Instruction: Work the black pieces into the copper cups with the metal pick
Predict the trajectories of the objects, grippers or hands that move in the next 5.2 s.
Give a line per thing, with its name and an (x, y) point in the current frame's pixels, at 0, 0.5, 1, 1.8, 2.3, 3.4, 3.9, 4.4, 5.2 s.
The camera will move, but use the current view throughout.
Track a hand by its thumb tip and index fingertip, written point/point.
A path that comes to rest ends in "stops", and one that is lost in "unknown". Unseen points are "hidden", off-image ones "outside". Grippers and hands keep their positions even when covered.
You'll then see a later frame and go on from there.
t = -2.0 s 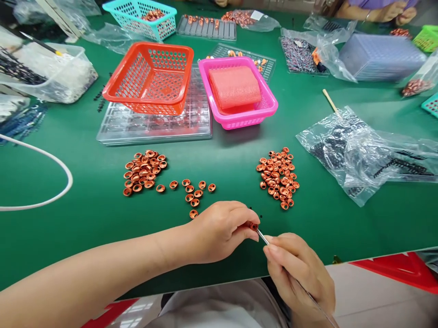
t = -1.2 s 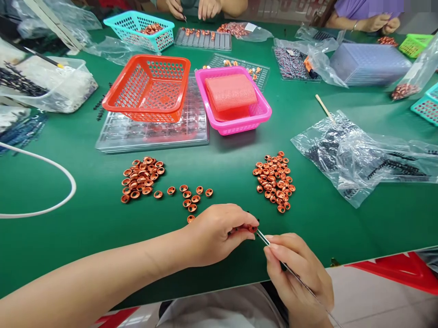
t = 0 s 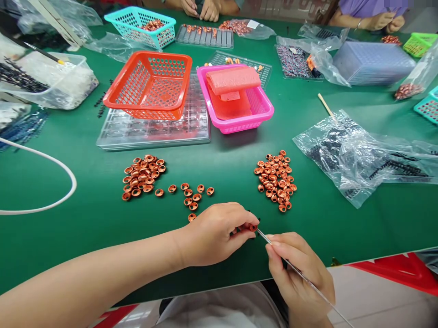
metal pick (tweezers): (303, 277) (304, 275) (304, 278) (303, 278) (300, 280) (298, 279) (295, 283) (314, 282) (316, 280)
right hand: (224, 250)/(223, 248) (222, 247)/(221, 245) (223, 248)/(222, 247) (222, 250)/(222, 247) (222, 250)/(221, 248) (224, 252)/(221, 251) (224, 257)/(220, 253) (229, 252)/(230, 252) (229, 254)/(232, 253)

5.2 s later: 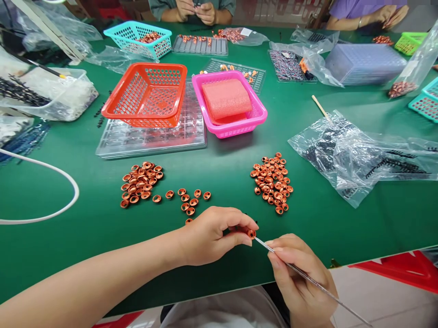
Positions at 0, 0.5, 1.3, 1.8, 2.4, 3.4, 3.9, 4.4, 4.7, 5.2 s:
metal pick (tweezers): (311, 281) (305, 282) (295, 283) (336, 286) (347, 257) (349, 258) (348, 259) (345, 259) (343, 257) (319, 263)
small copper cup: (251, 234) (251, 234) (248, 235) (226, 212) (204, 213) stops
small copper cup: hidden hidden hidden hidden hidden (268, 211) (267, 206) (256, 208) (248, 209) (238, 219)
left hand: (202, 238)/(209, 234) (201, 238)/(210, 234) (198, 234)/(204, 238) (170, 212)/(174, 215) (204, 183)/(204, 165) (198, 198)/(204, 193) (208, 208)/(210, 204) (211, 204)/(203, 207) (196, 202)/(200, 202) (183, 217)/(192, 219)
right hand: (226, 257)/(227, 255) (223, 257)/(221, 253) (221, 260)/(217, 257) (240, 256)/(243, 257) (251, 237)/(253, 236) (252, 238)/(254, 234) (252, 239)/(256, 236) (251, 240)/(258, 237) (251, 240)/(257, 237) (230, 247)/(231, 246)

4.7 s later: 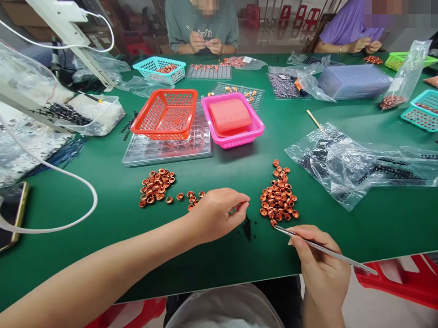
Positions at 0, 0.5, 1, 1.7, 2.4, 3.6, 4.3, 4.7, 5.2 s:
metal pick (tweezers): (325, 250) (303, 255) (294, 254) (291, 256) (285, 261) (279, 264) (282, 262) (281, 266) (269, 270)
small copper cup: (240, 207) (231, 216) (225, 210) (231, 212) (239, 230) (235, 231) (236, 226) stops
left hand: (195, 203)/(199, 204) (184, 216)/(193, 219) (181, 211)/(195, 215) (191, 222)/(198, 214) (201, 246)/(198, 234) (193, 237)/(203, 238) (191, 231)/(202, 232) stops
right hand: (246, 238)/(251, 235) (227, 245)/(227, 243) (223, 247)/(222, 244) (222, 249)/(220, 245) (216, 248)/(215, 244) (211, 251)/(207, 246) (214, 249)/(212, 245) (211, 250)/(209, 244) (208, 249)/(205, 245)

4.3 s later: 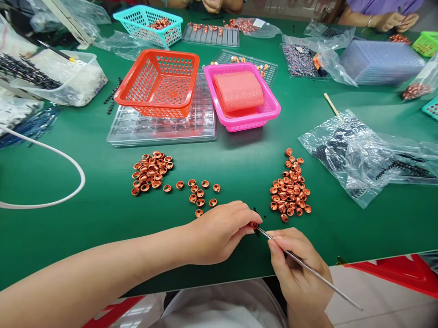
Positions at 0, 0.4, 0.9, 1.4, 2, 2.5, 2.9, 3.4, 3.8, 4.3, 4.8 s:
metal pick (tweezers): (309, 269) (307, 272) (295, 277) (298, 277) (302, 277) (299, 275) (292, 273) stops

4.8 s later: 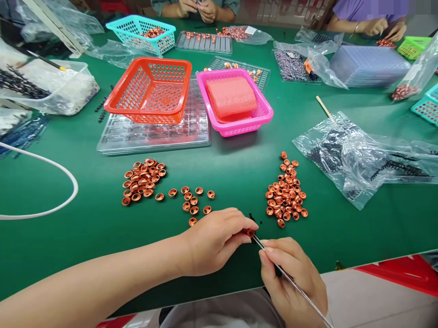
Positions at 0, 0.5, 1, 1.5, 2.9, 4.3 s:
metal pick (tweezers): (292, 282) (293, 280) (290, 280) (289, 280) (296, 285) (318, 280)
right hand: (219, 253)/(216, 253) (219, 252)/(217, 252) (218, 252)/(216, 253) (218, 253)/(216, 254) (216, 255)/(216, 254) (234, 259)/(235, 252)

